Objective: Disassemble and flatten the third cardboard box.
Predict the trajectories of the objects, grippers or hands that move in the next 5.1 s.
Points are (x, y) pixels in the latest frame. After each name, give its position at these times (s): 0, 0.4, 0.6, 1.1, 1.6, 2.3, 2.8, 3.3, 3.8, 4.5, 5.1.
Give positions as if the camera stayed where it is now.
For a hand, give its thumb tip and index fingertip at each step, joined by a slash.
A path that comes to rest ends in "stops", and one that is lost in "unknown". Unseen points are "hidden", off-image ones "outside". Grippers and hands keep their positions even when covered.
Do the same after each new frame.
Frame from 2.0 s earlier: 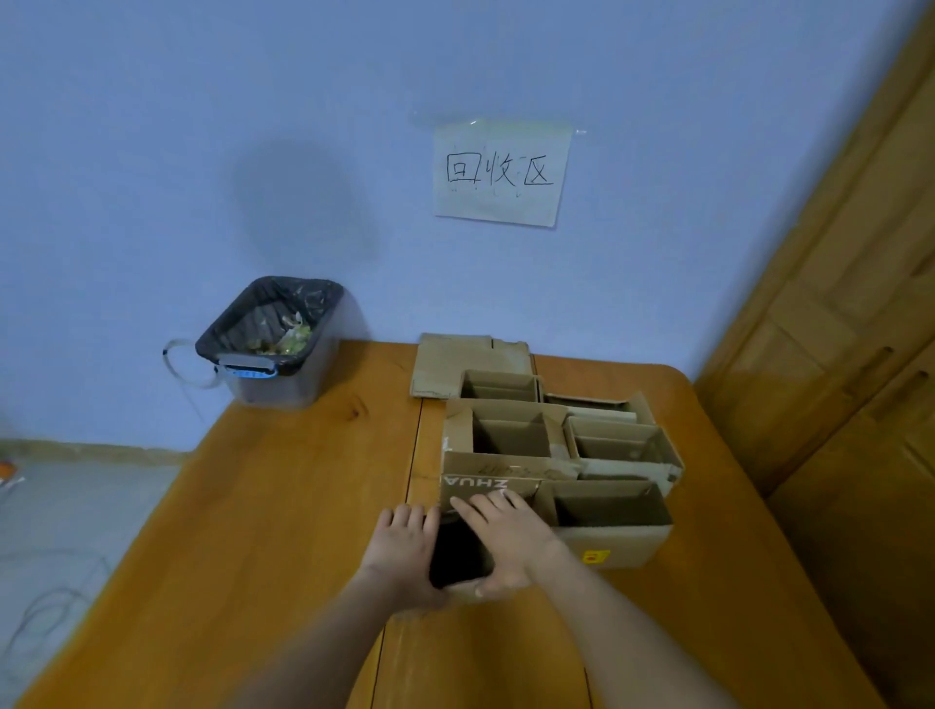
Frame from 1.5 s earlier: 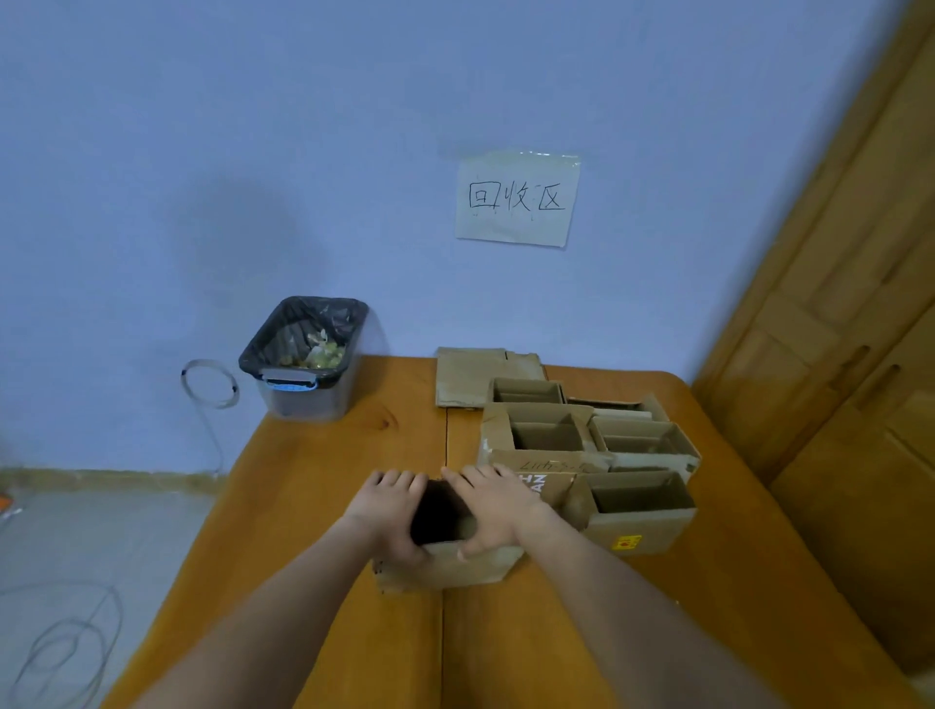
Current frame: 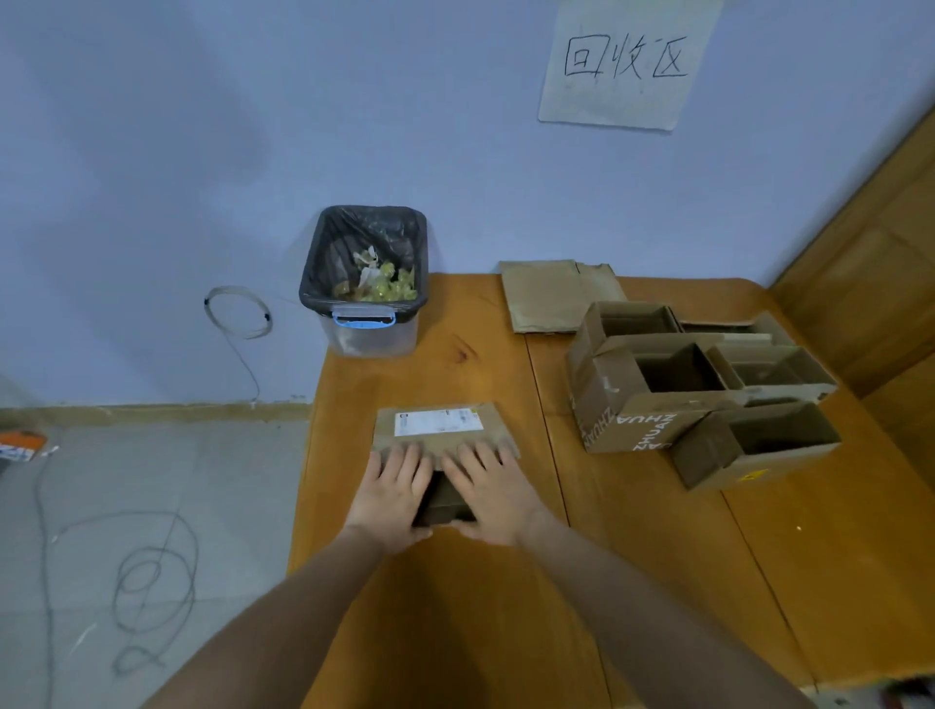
brown cardboard box with white shipping label: (443, 460) (434, 477) (432, 477) (434, 478) (439, 479) (437, 431) (472, 452) (470, 478) (458, 488) stops
left hand: (435, 520)/(424, 447) (412, 535)/(416, 490) (408, 510)/(412, 480) (419, 472)/(402, 423) (425, 476)/(403, 419) (403, 421)/(431, 361) (458, 494)/(507, 436) (508, 509)/(483, 453) (512, 530)/(486, 445) stops
right hand: (452, 524)/(448, 457) (434, 525)/(429, 489) (437, 483)/(430, 461) (421, 457)/(408, 416) (421, 456)/(405, 412) (424, 410)/(441, 355) (507, 454)/(531, 418) (510, 528)/(514, 521) (510, 505)/(496, 479) (507, 494)/(503, 491) (503, 503)/(479, 462)

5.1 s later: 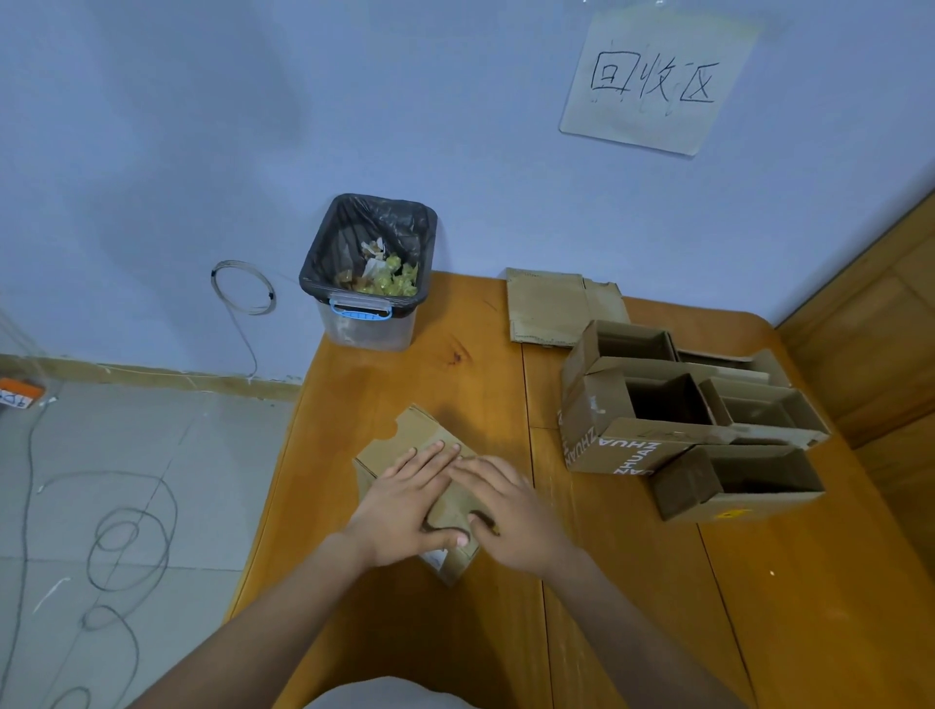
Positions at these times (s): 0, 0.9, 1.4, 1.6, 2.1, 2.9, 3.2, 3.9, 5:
brown cardboard box with white shipping label: (430, 493) (437, 493) (437, 490) (450, 493) (464, 502) (444, 506) (442, 507) (451, 507) (455, 506)
strip of yellowish packing tape: hidden hidden hidden hidden hidden (439, 479) (402, 481) (422, 477) hidden
left hand: (471, 538)/(465, 446) (471, 542)/(461, 448) (492, 561)/(528, 458) (500, 529)/(523, 445) (455, 487)/(462, 423) (405, 531)/(412, 437) (405, 529)/(411, 439) (409, 526)/(417, 439) (424, 528)/(423, 421)
right hand: (468, 511)/(449, 467) (513, 503)/(507, 520) (515, 478)/(505, 495) (535, 455)/(522, 473) (475, 457)/(467, 465) (392, 487)/(393, 491) (401, 496)/(394, 486) (409, 465)/(428, 437) (416, 501)/(399, 465)

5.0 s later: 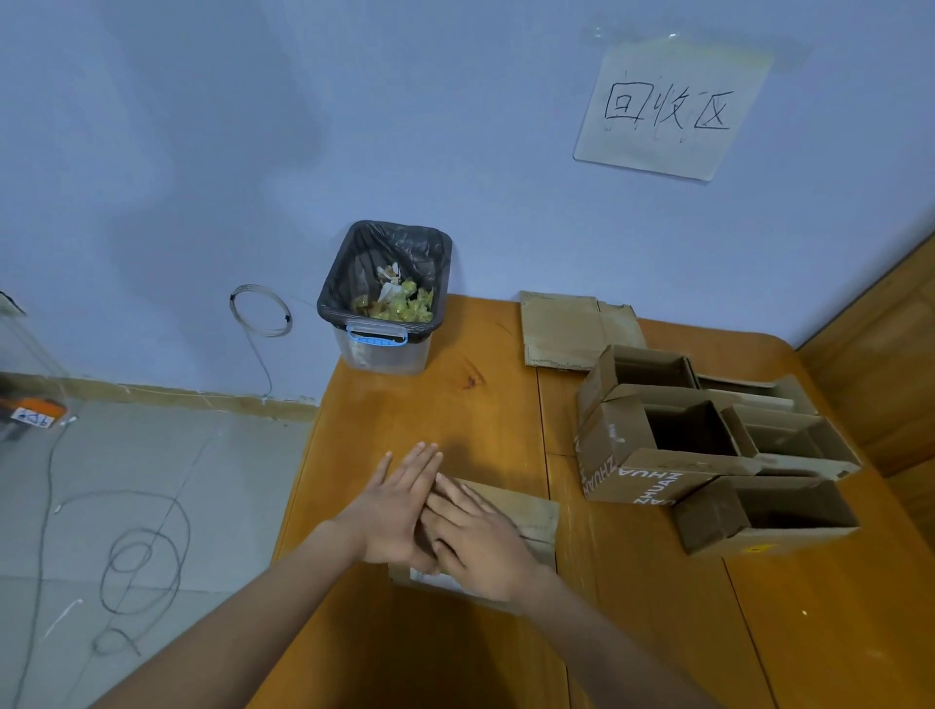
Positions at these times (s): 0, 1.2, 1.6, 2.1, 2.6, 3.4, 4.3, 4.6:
brown cardboard box with white shipping label: (473, 541) (477, 533) (475, 535) (475, 536) (450, 537) (454, 529) (454, 529) (429, 522)
left hand: (441, 564)/(440, 451) (446, 568)/(444, 456) (445, 567)/(440, 456) (443, 566)/(440, 454) (415, 559)/(427, 446) (426, 559)/(436, 450) (422, 555)/(436, 447) (398, 542)/(416, 437)
right hand: (433, 535)/(416, 497) (451, 561)/(443, 498) (463, 560)/(441, 512) (522, 558)/(494, 526) (456, 533)/(437, 496) (469, 571)/(452, 515) (539, 537)/(525, 521) (450, 551)/(433, 496)

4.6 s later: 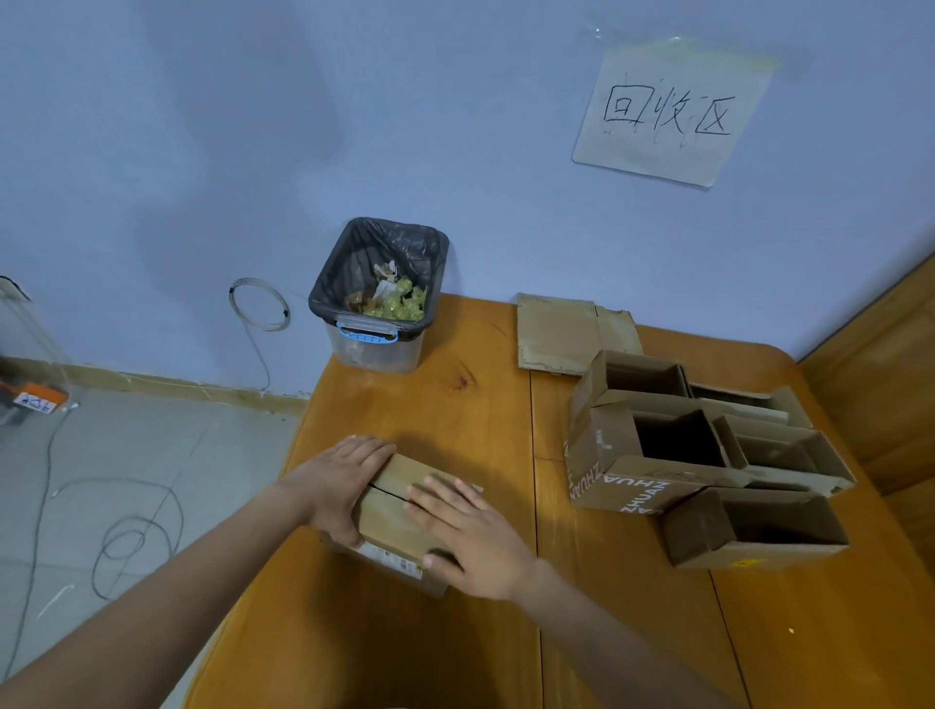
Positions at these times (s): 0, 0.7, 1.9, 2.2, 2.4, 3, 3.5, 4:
brown cardboard box with white shipping label: (405, 522) (405, 520) (402, 516) (398, 508) (399, 507) (401, 501) (400, 478) (404, 409)
strip of yellowish packing tape: (481, 533) (467, 530) (490, 534) (488, 517) (500, 503) (500, 456) (475, 433) (461, 362)
left hand: (372, 540)/(397, 436) (368, 538)/(390, 434) (371, 530)/(393, 429) (362, 524)/(385, 425) (366, 520)/(388, 422) (371, 517)/(391, 418) (381, 497)/(393, 401) (389, 429)/(395, 347)
right hand: (422, 552)/(409, 496) (490, 570)/(466, 537) (484, 568)/(500, 536) (461, 527)/(486, 502) (493, 509)/(488, 495) (496, 464)/(492, 442) (468, 443)/(478, 437) (470, 366)/(460, 362)

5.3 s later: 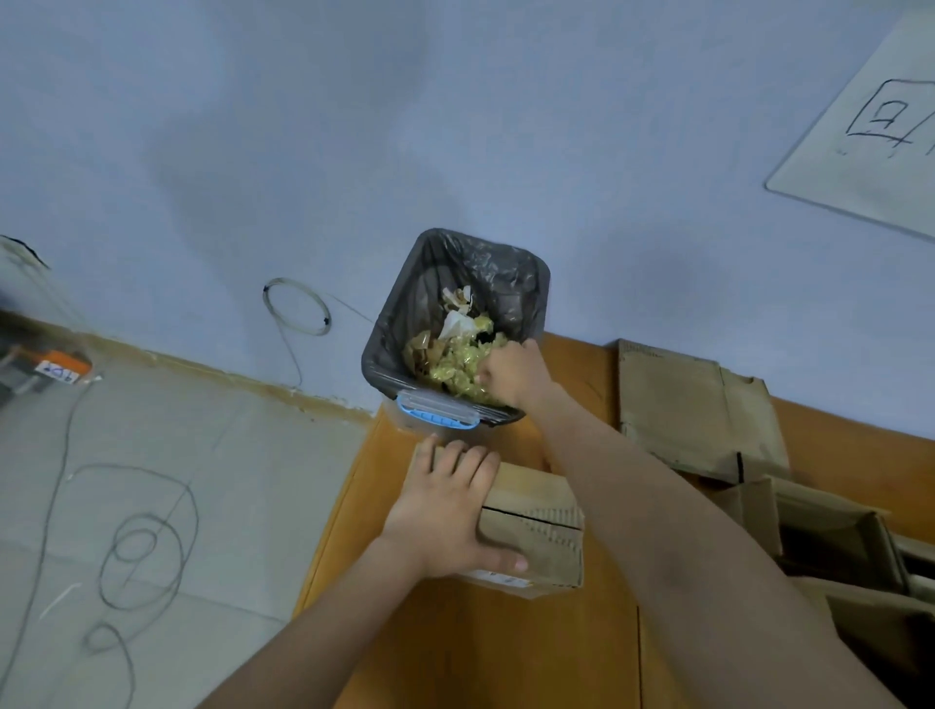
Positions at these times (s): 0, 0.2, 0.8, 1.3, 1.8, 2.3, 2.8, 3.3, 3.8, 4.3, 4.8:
brown cardboard box with white shipping label: (501, 526) (501, 526) (499, 534) (497, 546) (511, 644) outside outside outside outside outside outside
left hand: (527, 560)/(494, 445) (528, 560)/(495, 447) (528, 562)/(494, 449) (522, 579)/(498, 448) (511, 692)/(539, 556) outside/(547, 673) outside/(544, 672) outside/(558, 688) outside/(549, 673) outside/(516, 660) outside/(524, 697)
right hand: (483, 367)/(484, 376) (505, 369)/(486, 362) (523, 367)/(510, 329) (540, 467)/(544, 453) (545, 592)/(544, 531) outside/(539, 640) outside outside outside/(584, 667) outside/(572, 634) outside

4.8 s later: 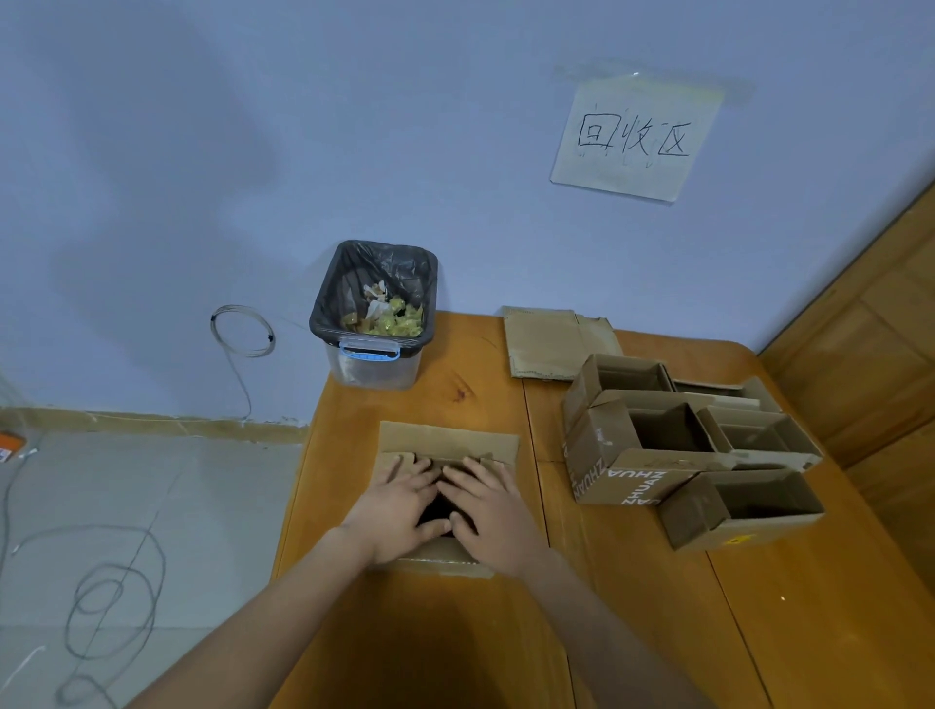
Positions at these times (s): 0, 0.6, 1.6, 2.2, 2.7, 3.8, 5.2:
brown cardboard box with white shipping label: (443, 503) (441, 505) (443, 501) (443, 509) (455, 563) (431, 524) (436, 556)
left hand: (451, 516)/(445, 471) (412, 517)/(410, 458) (411, 550)/(415, 424) (412, 522)/(417, 442) (422, 541)/(444, 458) (436, 544)/(436, 484) (428, 572)/(403, 533)
right hand: (450, 508)/(437, 477) (501, 515)/(490, 475) (485, 555)/(499, 446) (485, 529)/(489, 436) (508, 546)/(511, 453) (459, 536)/(479, 490) (462, 556)/(480, 513)

